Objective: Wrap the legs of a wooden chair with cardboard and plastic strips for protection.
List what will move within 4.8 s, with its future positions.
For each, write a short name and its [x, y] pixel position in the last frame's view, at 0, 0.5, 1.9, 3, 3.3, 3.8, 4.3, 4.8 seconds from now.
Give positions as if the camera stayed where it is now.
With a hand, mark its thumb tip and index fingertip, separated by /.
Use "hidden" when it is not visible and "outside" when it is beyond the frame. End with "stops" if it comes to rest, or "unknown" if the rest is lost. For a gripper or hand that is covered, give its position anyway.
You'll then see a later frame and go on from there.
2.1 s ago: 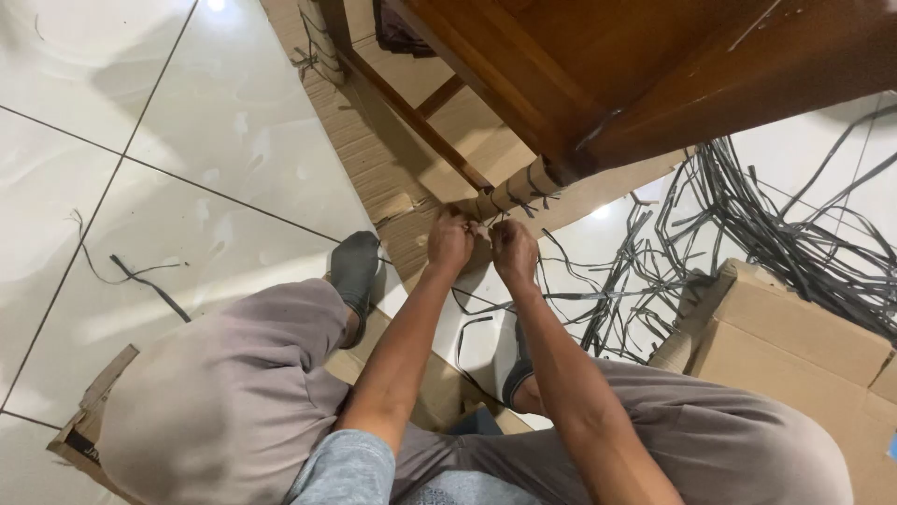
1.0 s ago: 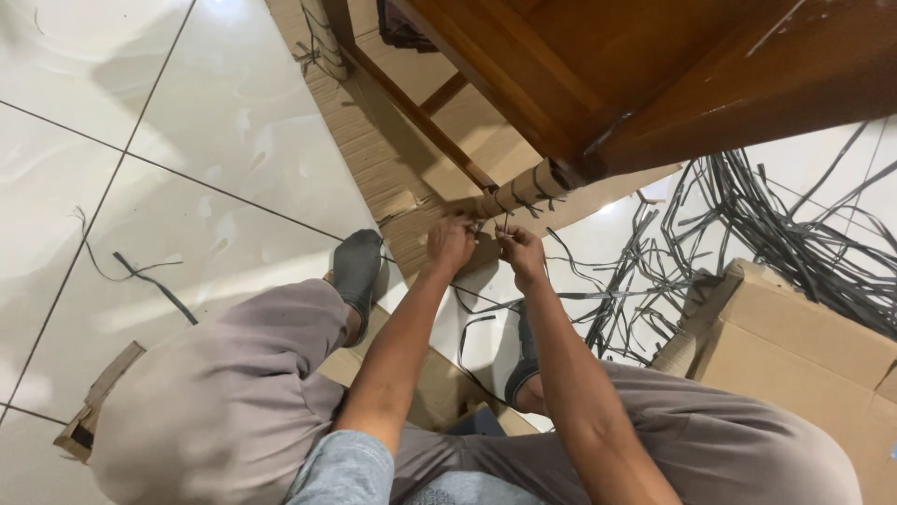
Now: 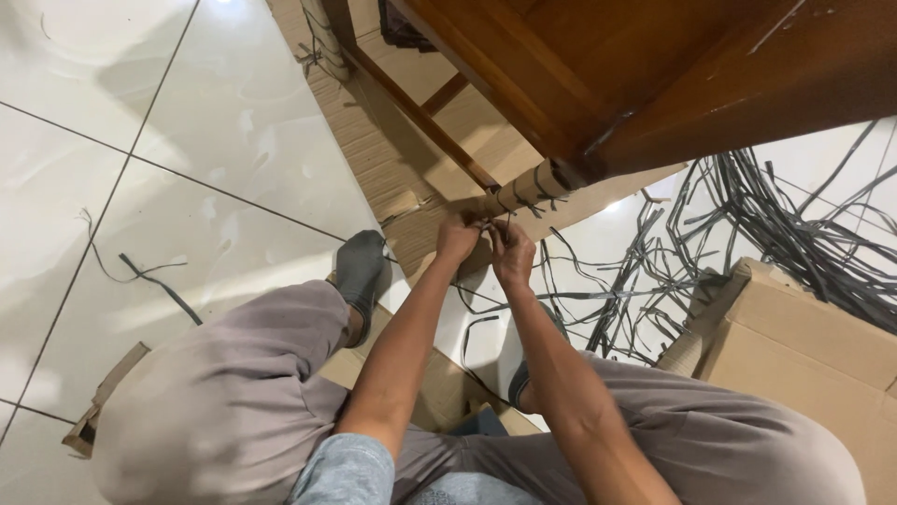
wooden chair: [596, 73] [596, 73] [596, 73] [596, 73] [596, 73] [596, 73] [596, 73] [636, 48]
black plastic strip: [486, 223] [492, 218] [487, 222] [486, 223] [489, 231] [484, 232] [537, 210] [537, 210]
left hand: [483, 221]/[475, 219] [486, 218]/[480, 222] [487, 224]/[481, 236] [485, 218]/[474, 216] [497, 229]/[494, 230] [490, 227]/[480, 227] [450, 181]/[447, 175] outside
right hand: [490, 228]/[492, 223] [495, 223]/[493, 222] [494, 225]/[494, 222] [493, 237]/[493, 242] [494, 240]/[496, 245] [489, 245]/[489, 248] [547, 210]/[554, 207] [679, 158]/[774, 88]

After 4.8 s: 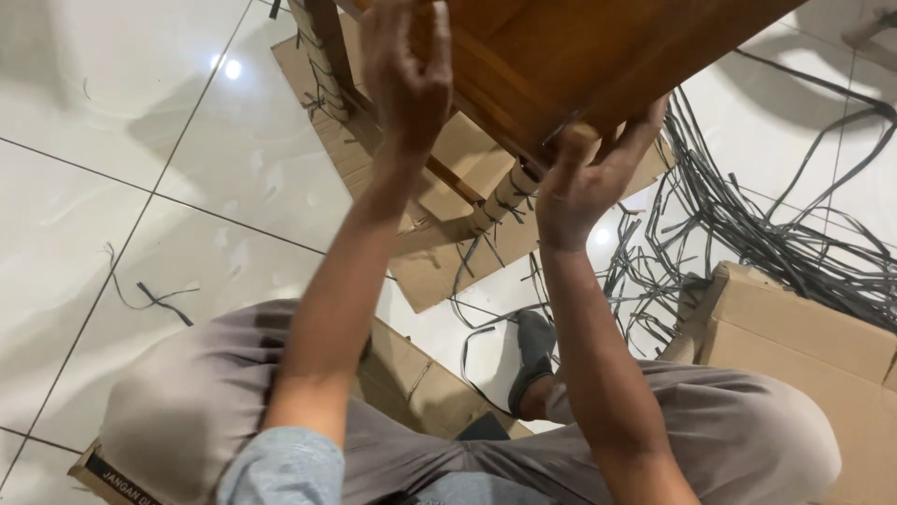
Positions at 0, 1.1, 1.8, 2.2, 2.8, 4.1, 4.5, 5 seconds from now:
wooden chair: [540, 63] [523, 23] [511, 26] [487, 38] [460, 60] [376, 127] stops
large flat cardboard sheet: [448, 161] [448, 161] [474, 136] [469, 173] [446, 216] stops
left hand: [437, 11]/outside [427, 56]/outside [432, 49]/outside [444, 56]/[464, 5] [437, 119]/[447, 68] [542, 286]/[544, 274] [592, 372]/[597, 365] [593, 403]/[597, 395]
right hand: [585, 140]/[650, 86] [582, 59]/[671, 20] [629, 50]/outside [644, 63]/[667, 30] [640, 84]/[652, 53] [617, 213]/[606, 202] [552, 370]/[548, 374] [574, 424]/[570, 421]

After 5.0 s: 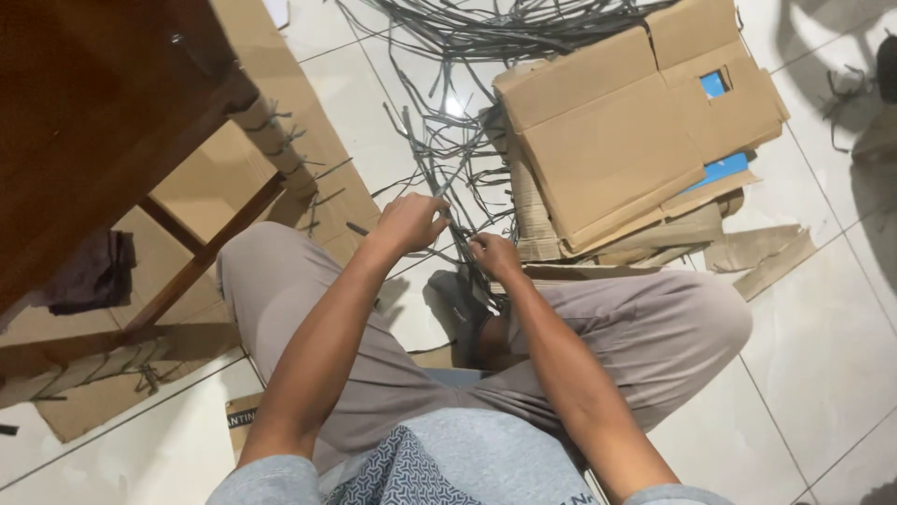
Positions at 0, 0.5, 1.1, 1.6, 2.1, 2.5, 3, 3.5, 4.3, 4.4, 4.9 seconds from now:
folded cardboard strip: [589, 274] [576, 277] [566, 266] [560, 238] [559, 251] [552, 197] [520, 188] [518, 178] [517, 187] [524, 177] [533, 145]
folded cardboard strip: hidden [670, 247] [670, 247] [670, 247] [670, 247] [670, 247] [670, 247] [651, 248] [641, 235] [644, 225] [584, 222]
left hand: [442, 221]/[446, 212] [457, 240]/[461, 231] [454, 243]/[458, 233] [456, 245]/[460, 236] [456, 254]/[460, 245] [461, 253]/[468, 236] [464, 266]/[469, 234] [462, 274]/[465, 250] [464, 274]/[462, 248] [463, 259]/[469, 232] [483, 284]/[483, 277]
right hand: [472, 244]/[472, 243] [552, 255]/[559, 256] [535, 264]/[547, 261] [534, 223]/[541, 233] [543, 245]/[560, 251] [516, 219]/[526, 214] [536, 242]/[540, 241] [586, 266]/[590, 271] [589, 230]/[600, 223] [580, 222]/[591, 212] [499, 200]/[499, 184]

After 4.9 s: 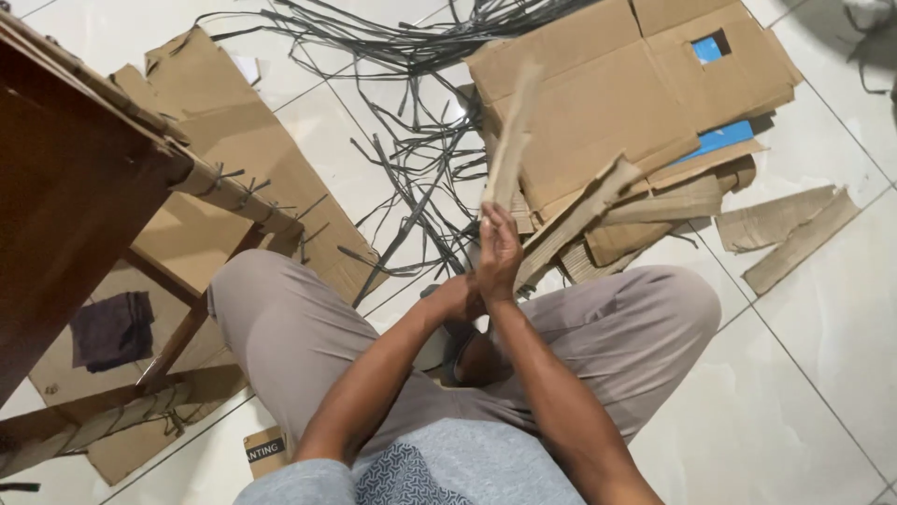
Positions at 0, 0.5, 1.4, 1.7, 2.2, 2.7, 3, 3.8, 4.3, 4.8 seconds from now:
folded cardboard strip: [507, 166] [358, 201] [257, 306] [227, 298] [226, 316] [222, 304] [205, 309] [219, 283] [223, 276] [231, 278]
left hand: [484, 299]/[483, 291] [355, 229]/[342, 187] [304, 304]/[277, 287] [228, 310]/[213, 298] [227, 333]/[225, 337] [224, 333]/[230, 326] [234, 317]/[221, 323] [233, 290]/[211, 291] [234, 290]/[207, 294] [240, 292]/[221, 293]
right hand: [483, 221]/[481, 205] [422, 211]/[430, 203] [244, 360]/[228, 321] [267, 315]/[234, 270] [265, 282]/[246, 266] [250, 266]/[219, 258] [250, 255]/[242, 256] [280, 243]/[228, 234] [271, 235]/[231, 229] [266, 246]/[255, 241]

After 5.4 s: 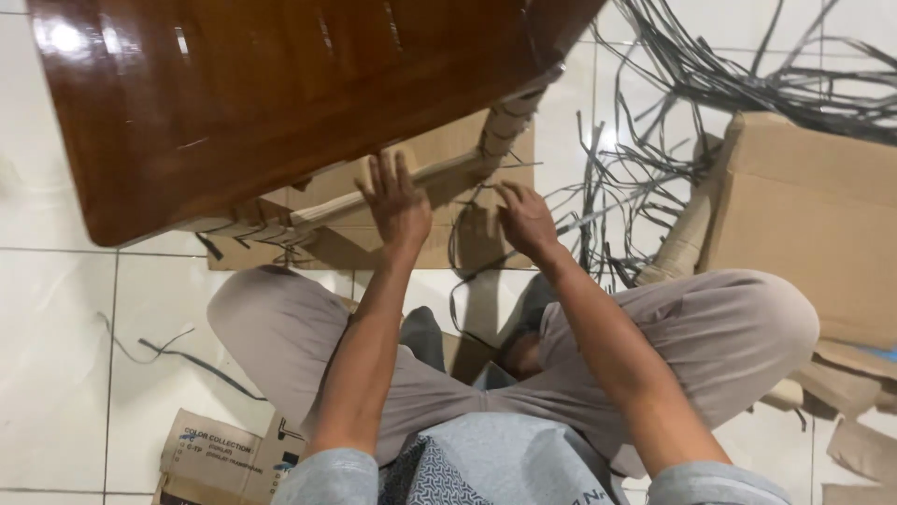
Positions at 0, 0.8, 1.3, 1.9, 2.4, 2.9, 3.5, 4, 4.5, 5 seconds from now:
folded cardboard strip: [385, 194] [393, 182] [393, 182] [390, 187] [400, 177] stops
black plastic strip: hidden [517, 250] [521, 223] [525, 197] [508, 190] [504, 216] [520, 216] [518, 211] [506, 224] [530, 222]
left hand: [420, 191]/[398, 156] [500, 238]/[505, 228] [519, 216]/[509, 222] [478, 174]/[474, 164] [504, 177]/[501, 185] [486, 187]/[485, 193] [517, 206]/[514, 213] [515, 196]/[515, 209] [518, 207]/[510, 207] [529, 221]/[534, 221]
right hand: [498, 207]/[493, 185] [539, 256]/[534, 251] [522, 231]/[522, 231] [526, 202]/[527, 199] [515, 198]/[520, 203] [515, 237]/[515, 244] [592, 240]/[593, 240] [537, 201]/[531, 191] [510, 249]/[507, 244] [557, 200]/[553, 199]

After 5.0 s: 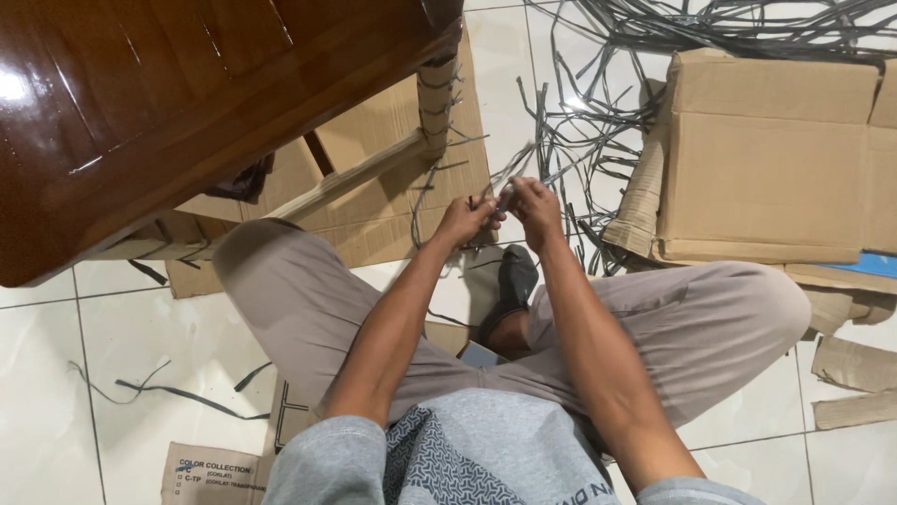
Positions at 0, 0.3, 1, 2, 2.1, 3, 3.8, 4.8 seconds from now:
folded cardboard strip: [349, 178] [349, 178] [349, 178] [330, 179] [335, 179] [339, 197] [322, 193] [336, 202]
black plastic strip: [493, 206] [495, 208] [495, 178] [433, 193] [436, 191] [428, 179] [423, 175] [425, 190]
left hand: [492, 205]/[498, 204] [464, 171]/[486, 182] [496, 167]/[500, 176] [415, 161]/[407, 126] [418, 159]/[411, 136] [432, 155]/[436, 154] [384, 141]/[403, 139] [416, 156]/[423, 151]
right hand: [517, 180]/[514, 179] [560, 157]/[562, 158] [495, 179]/[493, 182] [455, 210]/[458, 216] [456, 211]/[460, 216] [421, 140]/[430, 153] [417, 135]/[427, 157] [414, 131]/[416, 136]

